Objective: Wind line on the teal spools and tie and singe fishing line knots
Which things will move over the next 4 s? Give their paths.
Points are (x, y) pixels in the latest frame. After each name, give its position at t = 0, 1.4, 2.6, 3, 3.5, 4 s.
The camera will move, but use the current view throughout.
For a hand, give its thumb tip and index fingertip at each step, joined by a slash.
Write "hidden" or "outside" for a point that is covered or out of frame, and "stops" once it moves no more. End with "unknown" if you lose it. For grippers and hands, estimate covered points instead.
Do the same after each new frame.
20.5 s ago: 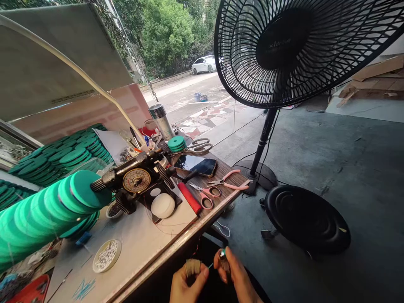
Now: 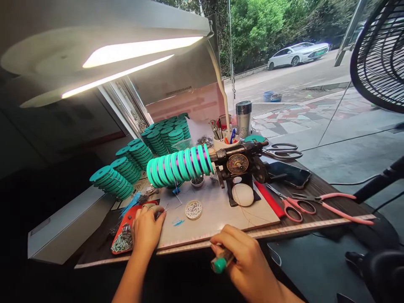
green lighter with metal top: (222, 262) hidden (247, 262) (247, 265) (284, 265) (285, 266)
fishing line with small blue sleeve: hidden (179, 222) (226, 271) hidden hidden hidden
left hand: (164, 212)/(164, 211) (182, 211)/(183, 215) (227, 276)/(221, 268) (238, 268)/(237, 272) (275, 264)/(275, 269) (280, 266)/(278, 273)

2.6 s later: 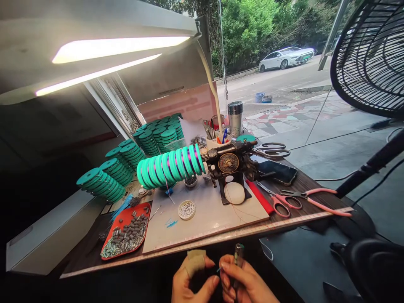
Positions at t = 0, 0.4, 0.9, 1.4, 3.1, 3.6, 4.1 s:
green lighter with metal top: (238, 260) (238, 263) (273, 261) (274, 261) hidden hidden (276, 266)
left hand: (219, 276)/(213, 268) (229, 266)/(229, 270) (264, 260)/(264, 265) (269, 262)/(268, 269) unknown
right hand: (223, 262)/(223, 269) (228, 264)/(224, 269) (263, 257)/(256, 264) (264, 257)/(255, 262) unknown

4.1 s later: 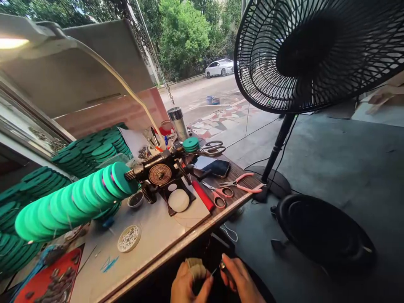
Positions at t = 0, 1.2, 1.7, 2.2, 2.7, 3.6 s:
green lighter with metal top: (223, 268) (225, 270) (226, 269) (234, 271) (235, 266) (235, 272)
right hand: (224, 252)/(227, 282) (225, 252)/(232, 285) (227, 249)/(232, 282) (214, 271)/(212, 277) (214, 267)/(215, 275) (212, 269)/(212, 277)

